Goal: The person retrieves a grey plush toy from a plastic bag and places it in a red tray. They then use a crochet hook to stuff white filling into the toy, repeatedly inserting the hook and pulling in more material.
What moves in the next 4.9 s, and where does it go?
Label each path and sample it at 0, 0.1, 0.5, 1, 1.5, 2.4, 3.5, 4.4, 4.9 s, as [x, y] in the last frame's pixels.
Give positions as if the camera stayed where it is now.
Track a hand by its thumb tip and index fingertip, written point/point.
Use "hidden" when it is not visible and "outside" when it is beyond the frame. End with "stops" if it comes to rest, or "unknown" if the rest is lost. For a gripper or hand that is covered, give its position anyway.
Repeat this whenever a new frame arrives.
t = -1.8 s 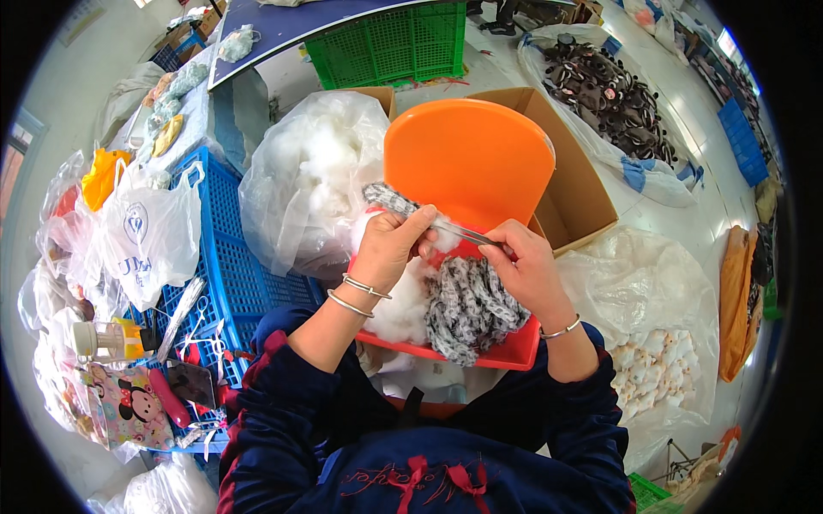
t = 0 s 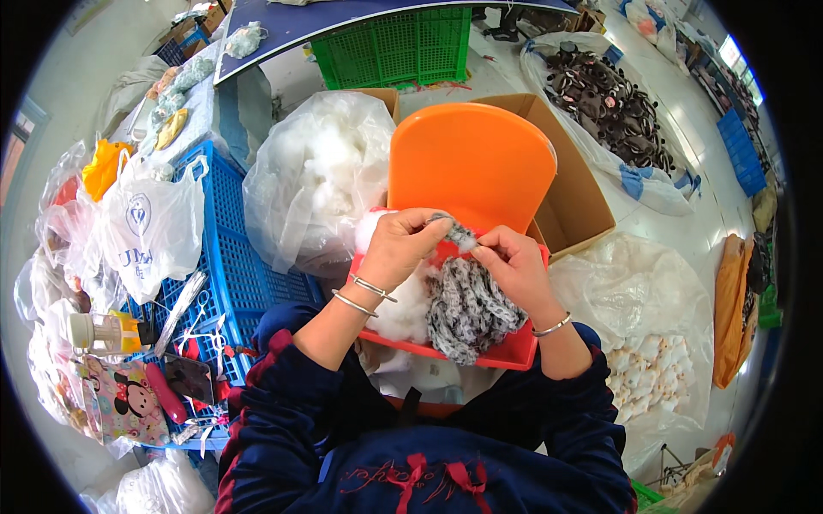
metal tweezers: [478, 244] [479, 244] [481, 233] [484, 219] [535, 207] [666, 213] [487, 242] [508, 234] [512, 232]
grey spotted plush strip: [450, 229] [452, 229] [446, 223] [469, 253] [487, 251] [607, 184] hidden hidden hidden
grey spotted plush strip: hidden hidden hidden hidden hidden hidden [476, 262] [462, 238] [460, 236]
left hand: [445, 222]/[447, 231] [448, 224]/[448, 233] [443, 218]/[449, 224] [472, 255]/[469, 277] [459, 269]/[457, 286] [441, 239]/[438, 242] [470, 277]/[470, 264] [416, 207]/[422, 214] [413, 205]/[419, 212]
right hand: [476, 251]/[478, 252] [477, 250]/[479, 252] [463, 251]/[465, 253] [473, 245]/[475, 250] [519, 226]/[516, 233] [635, 205]/[630, 210] [486, 272]/[490, 273] [506, 262]/[497, 264] [509, 263]/[504, 266]

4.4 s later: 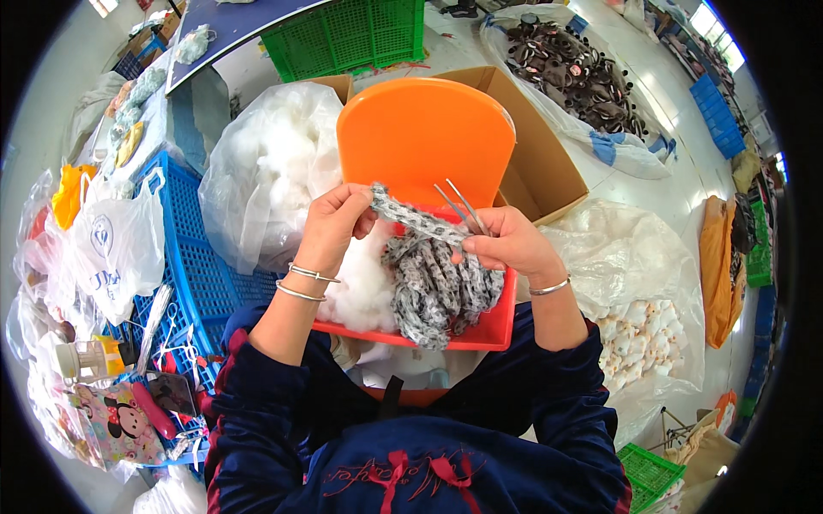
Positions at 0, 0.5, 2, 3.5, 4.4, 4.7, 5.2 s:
metal tweezers: [467, 211] [472, 208] [436, 218] [436, 225] stops
grey spotted plush strip: [418, 220] [415, 217] [403, 198] [391, 198] [394, 194] [394, 201] [400, 208]
left hand: [366, 192]/[374, 199] [363, 190]/[371, 197] [394, 208]/[392, 192] [396, 209]/[407, 211] [397, 213]/[405, 215] [400, 216]/[401, 228] [405, 223]/[404, 237]

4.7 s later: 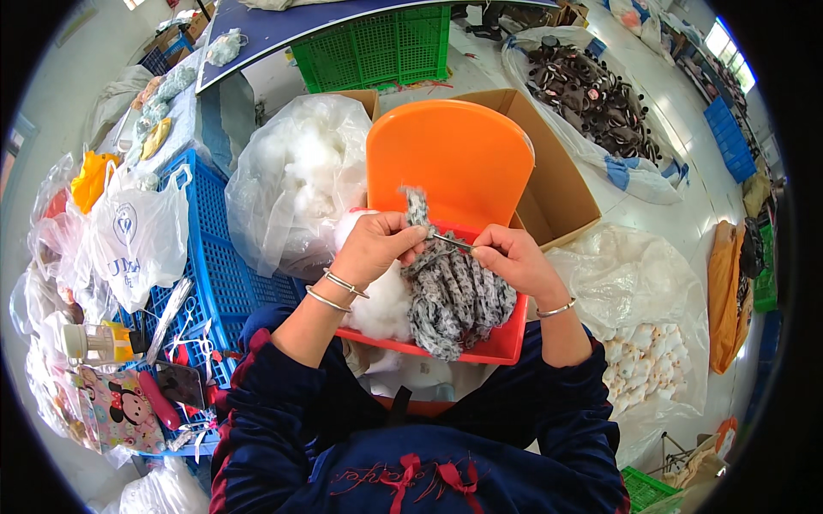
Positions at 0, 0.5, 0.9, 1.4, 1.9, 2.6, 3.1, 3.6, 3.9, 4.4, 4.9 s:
metal tweezers: [454, 242] [455, 247] [442, 237] [434, 237] [424, 236] [418, 238] [417, 240] [423, 232] [423, 240] [425, 246] [443, 248]
grey spotted plush strip: [418, 216] [423, 222] [414, 214] [409, 209] [404, 198] [397, 204] [395, 185] [398, 183] [383, 186] [394, 200] [413, 214]
left hand: [423, 230]/[423, 242] [427, 237]/[425, 251] [420, 219]/[425, 236] [415, 214]/[426, 227] [400, 205]/[421, 219] [394, 207]/[416, 219] [402, 210]/[421, 218] [394, 198]/[422, 211] [403, 214]/[424, 234] [412, 221]/[423, 235] [432, 239]/[440, 249]
right hand: [476, 253]/[479, 259] [471, 256]/[478, 260] [457, 252]/[462, 254] [444, 251]/[449, 257] [435, 251]/[440, 254] [427, 255]/[430, 260] [424, 255]/[423, 264] [435, 249]/[435, 255] [427, 252]/[427, 261] [434, 256]/[436, 263] [442, 257]/[443, 264]

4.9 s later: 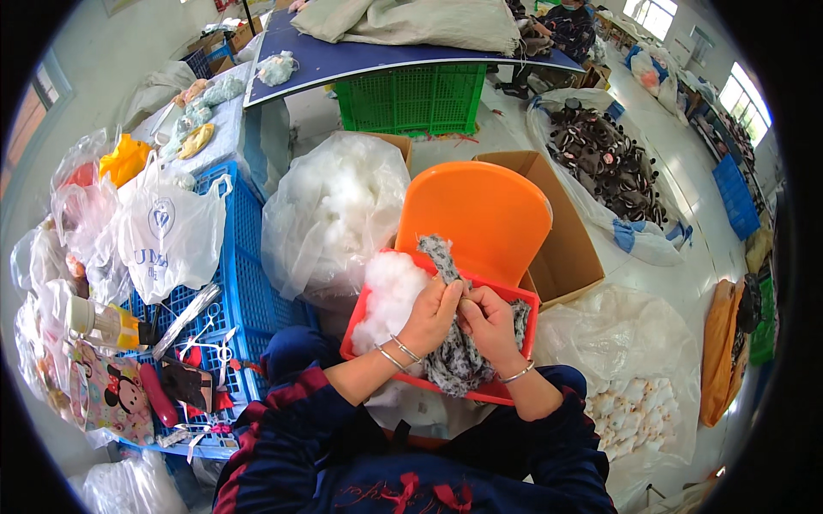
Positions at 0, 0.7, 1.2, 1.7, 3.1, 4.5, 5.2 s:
metal tweezers: [464, 294] [425, 322] [400, 339] hidden [480, 284] [474, 277] [471, 283]
grey spotted plush strip: [442, 261] [370, 203] [381, 205] [392, 211] [421, 233] [415, 236] [436, 259]
tuft of white stuffing: hidden hidden hidden [429, 328] [456, 273] [449, 270] [453, 286]
left hand: [458, 285]/[462, 295] [399, 220]/[399, 230] [407, 221]/[405, 235] [416, 232]/[413, 246] [436, 256]/[422, 271] [433, 247]/[434, 265] [443, 259]/[438, 277]
right hand: [463, 302]/[463, 309] [463, 318]/[465, 313] [413, 348]/[415, 331] [436, 326]/[435, 329] [492, 294]/[494, 294] [484, 290]/[490, 286] [476, 290]/[481, 290]

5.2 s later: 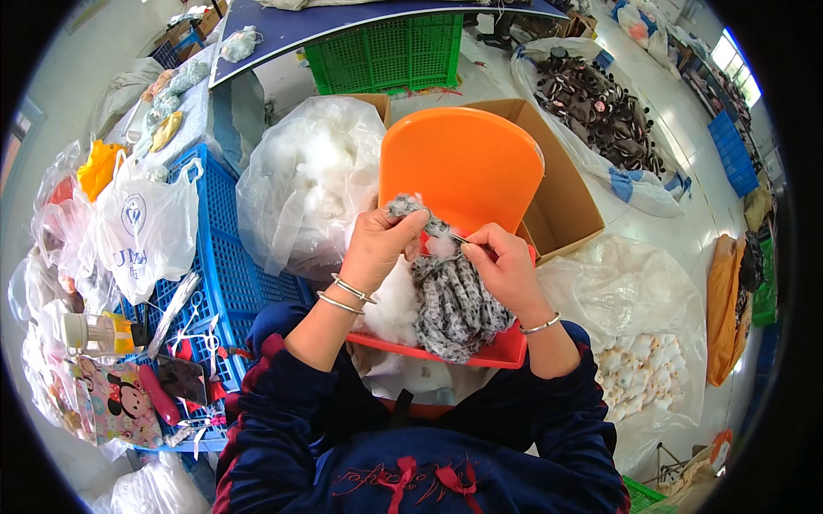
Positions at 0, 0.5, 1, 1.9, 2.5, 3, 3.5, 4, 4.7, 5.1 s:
metal tweezers: [459, 239] [464, 241] [460, 240] [470, 226] [477, 217] [463, 231] [494, 222] [492, 214] [552, 212] [650, 199]
grey spotted plush strip: [418, 216] [437, 227] [437, 223] [432, 228] [434, 235] [451, 252] [461, 253] [466, 247] [496, 242] [583, 189]
left hand: [425, 215]/[422, 235] [429, 218]/[430, 230] [432, 215]/[435, 223] [440, 227]/[441, 235] [439, 228]/[445, 241] [457, 268]/[459, 283] [447, 271]/[441, 289] [451, 249]/[447, 252] [461, 250]/[464, 248] [440, 230]/[447, 227]
right hand: [466, 247]/[471, 246] [467, 248]/[473, 248] [462, 248]/[465, 249] [456, 256]/[455, 260] [471, 244]/[471, 246] [459, 259]/[456, 260] [484, 250]/[482, 250] [486, 246]/[487, 245] [534, 236]/[537, 235] [619, 206]/[619, 205]

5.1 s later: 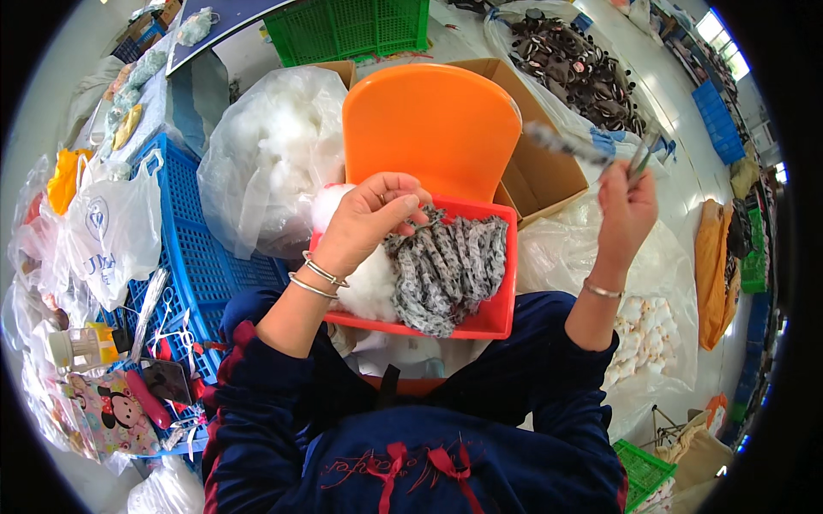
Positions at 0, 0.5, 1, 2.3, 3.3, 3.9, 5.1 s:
metal tweezers: [640, 157] [466, 210] [403, 234] [478, 196] [445, 216] stops
grey spotted plush strip: hidden hidden hidden [418, 202] [374, 184] [377, 186] [387, 174]
left hand: [409, 196]/[417, 192] [384, 177]/[395, 181] [376, 174]/[385, 177] [407, 201]/[405, 213] [408, 201]/[412, 204] [407, 212]/[415, 212] [409, 212]/[393, 228]
right hand: [606, 164]/[607, 163] [455, 218]/[470, 223] [407, 260]/[419, 257] [457, 233]/[454, 229] [466, 231]/[470, 229] stops

